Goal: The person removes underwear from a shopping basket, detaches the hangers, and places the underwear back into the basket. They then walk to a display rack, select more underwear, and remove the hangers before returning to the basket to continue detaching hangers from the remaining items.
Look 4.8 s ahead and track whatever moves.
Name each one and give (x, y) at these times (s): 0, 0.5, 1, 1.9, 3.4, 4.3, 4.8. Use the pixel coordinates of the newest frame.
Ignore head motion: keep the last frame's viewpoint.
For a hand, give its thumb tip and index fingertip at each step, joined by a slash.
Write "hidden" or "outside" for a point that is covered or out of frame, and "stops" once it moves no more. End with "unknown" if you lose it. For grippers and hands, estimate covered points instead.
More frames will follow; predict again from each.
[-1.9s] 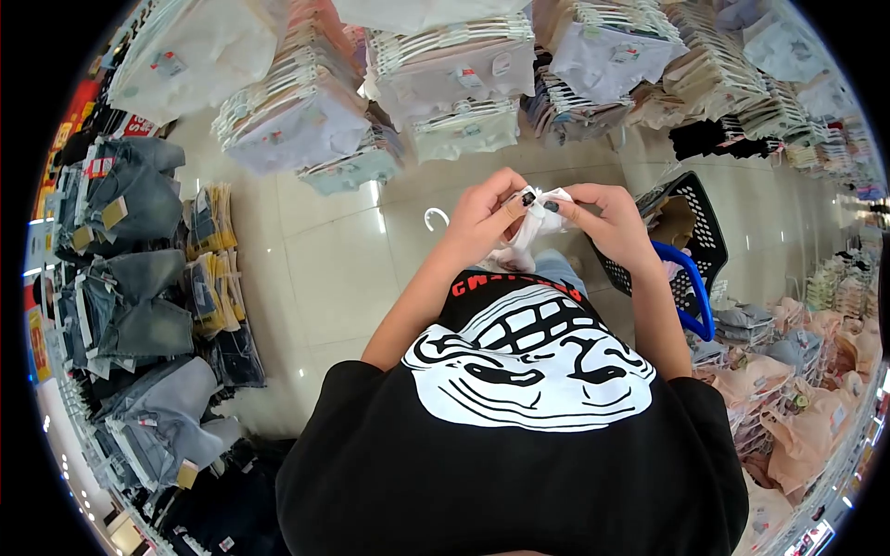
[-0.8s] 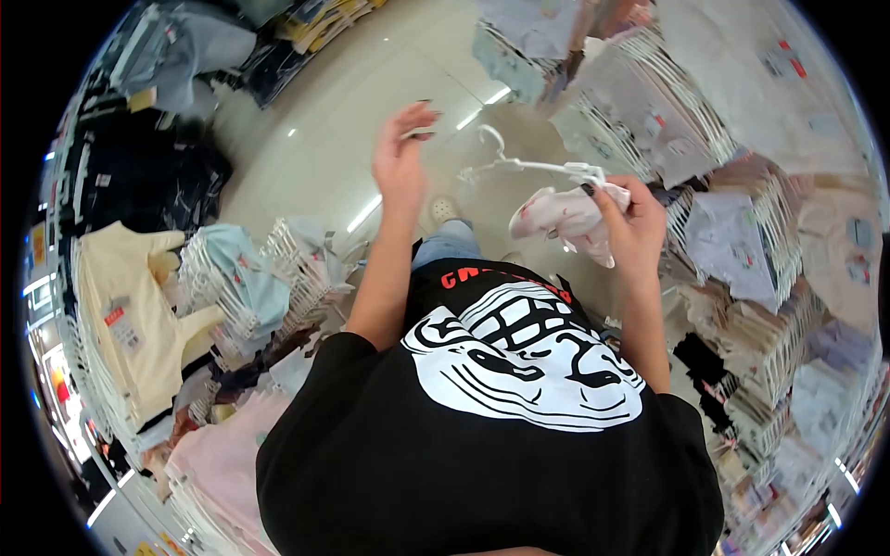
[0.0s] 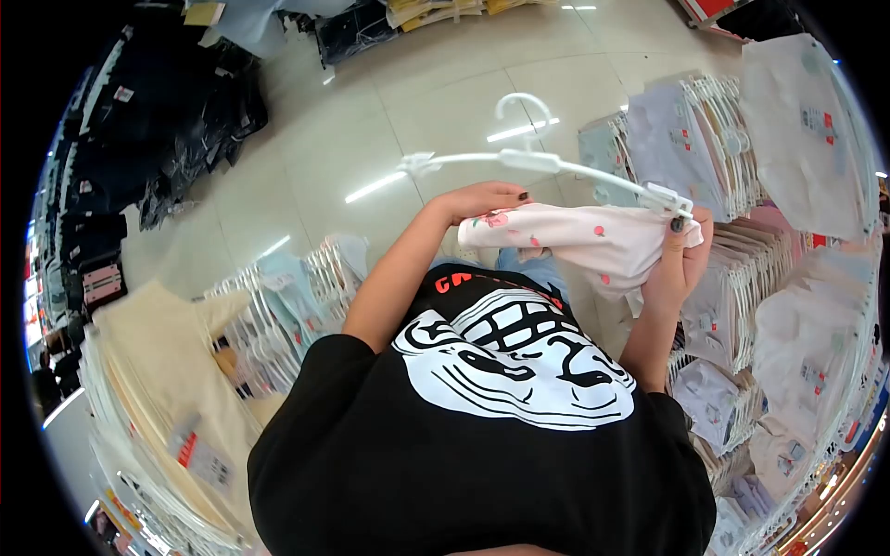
pink strawberry-print underwear: (584, 235) (566, 38) outside outside hidden (820, 94) (829, 139)
white plastic clip hanger: (533, 161) outside outside outside hidden (819, 94) (832, 152)
left hand: (524, 205)/(532, 210) (470, 44)/(468, 40) outside outside unknown
right hand: (678, 218)/(673, 212) (656, 28)/(653, 29) outside outside unknown

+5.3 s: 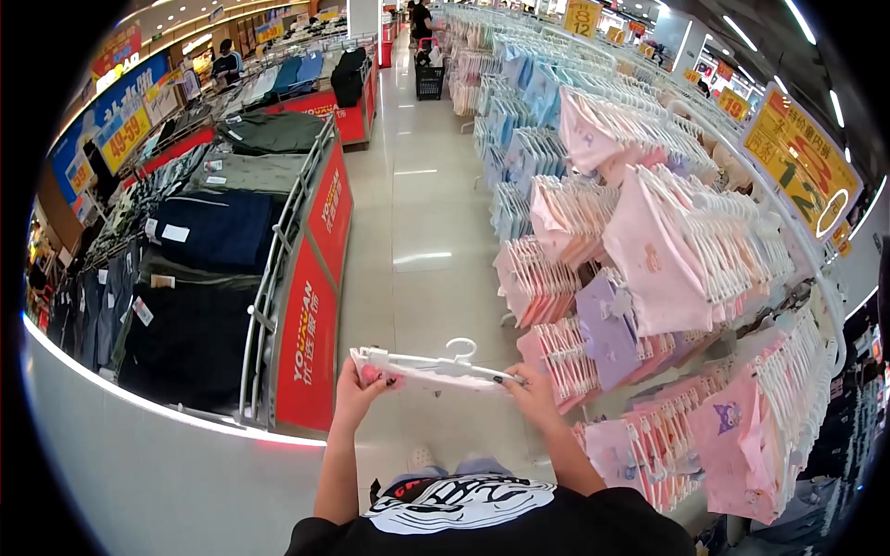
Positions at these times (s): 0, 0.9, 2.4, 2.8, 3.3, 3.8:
pink strawberry-print underwear: (434, 382) (403, 219) (567, 127) (548, 152) (515, 267) (560, 243)
white plastic clip hanger: (452, 367) (437, 156) (598, 118) (552, 131) (522, 208) (608, 335)
left hand: (384, 376)/(377, 356) (366, 206)/(366, 207) (425, 163)/(423, 165) (434, 175)/(430, 176) (488, 187)/(502, 188) (517, 228)/(523, 232)
right hand: (506, 385)/(506, 381) (469, 172)/(469, 171) (608, 136)/(616, 136) (573, 144)/(577, 142) (542, 233)/(551, 233) (612, 385)/(620, 389)

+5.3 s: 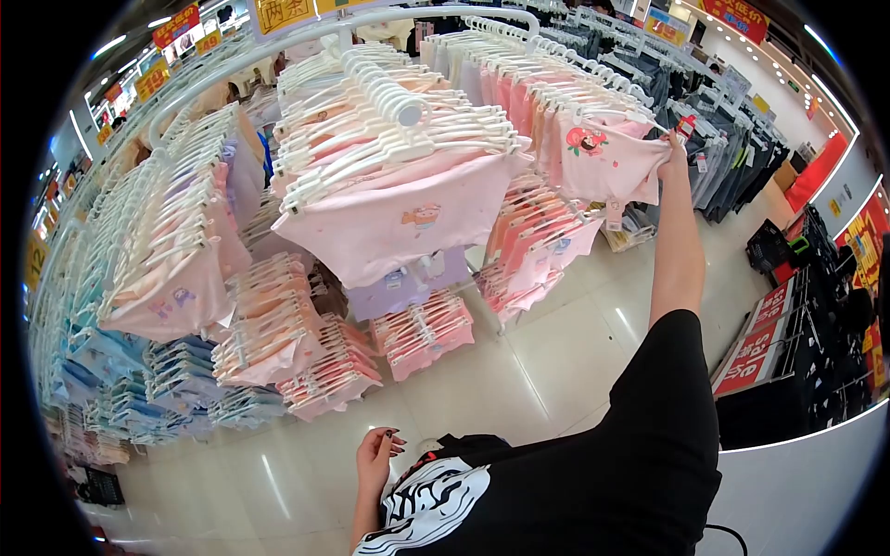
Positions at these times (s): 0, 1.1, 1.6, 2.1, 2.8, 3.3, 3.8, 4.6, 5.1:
white plastic clip hanger: (620, 110) hidden hidden hidden (607, 124) (607, 124) (607, 124) hidden hidden
left hand: (388, 436)/(395, 433) (385, 467)/(382, 453) (379, 479)/(382, 461) (389, 496)/(390, 470) (645, 459)/(636, 424) (673, 384)/(660, 352) (679, 246)/(676, 239) (664, 161)/(661, 156) (621, 122)/(619, 127)
right hand: (671, 129)/(666, 136) (482, 391)/(485, 393) (356, 453)/(333, 463) (382, 447)/(368, 461) (644, 395)/(646, 418) (674, 324)/(672, 343) (657, 233)/(652, 240) (655, 149)/(639, 150) (614, 121)/(604, 126)

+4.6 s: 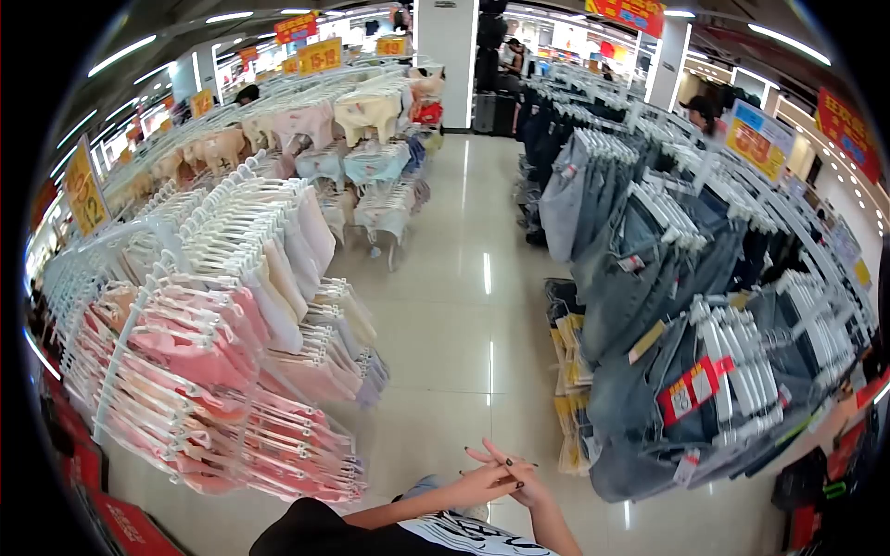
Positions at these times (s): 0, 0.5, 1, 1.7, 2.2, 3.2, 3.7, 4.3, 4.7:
left hand: (516, 485)/(529, 469) (531, 349)/(530, 355) (488, 256)/(491, 254) (412, 184)/(406, 180) (322, 189)/(319, 188) (227, 201)/(229, 202) (195, 269)/(197, 269) (218, 299)/(219, 301) (215, 296)/(213, 298)
right hand: (506, 458)/(485, 438) (525, 341)/(505, 345) (482, 255)/(476, 258) (407, 184)/(404, 185) (315, 186)/(324, 186) (221, 205)/(229, 200) (221, 218)/(221, 220) (236, 285)/(233, 287) (233, 282)/(236, 284)

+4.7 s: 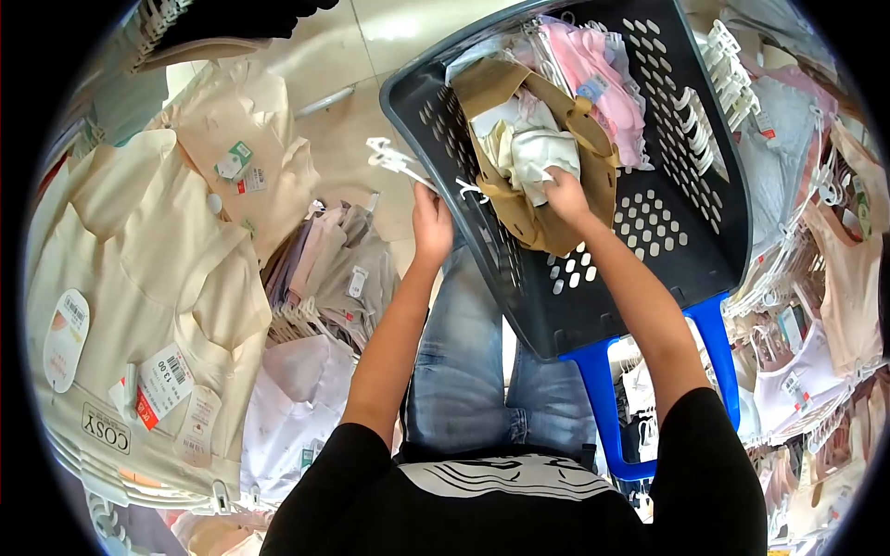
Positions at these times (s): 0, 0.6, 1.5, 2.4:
white underwear: (544, 157) (584, 194) (687, 496) (657, 520)
white plastic clip hanger: (428, 183) (411, 221) (451, 443) (635, 489)
left hand: (442, 196)/(436, 179) (409, 211)/(402, 201) (465, 451)/(473, 441) (639, 496)/(666, 481)
right hand: (544, 181)/(544, 172) (585, 262)/(586, 259) (649, 546)/(648, 543) (653, 555)/(641, 555)

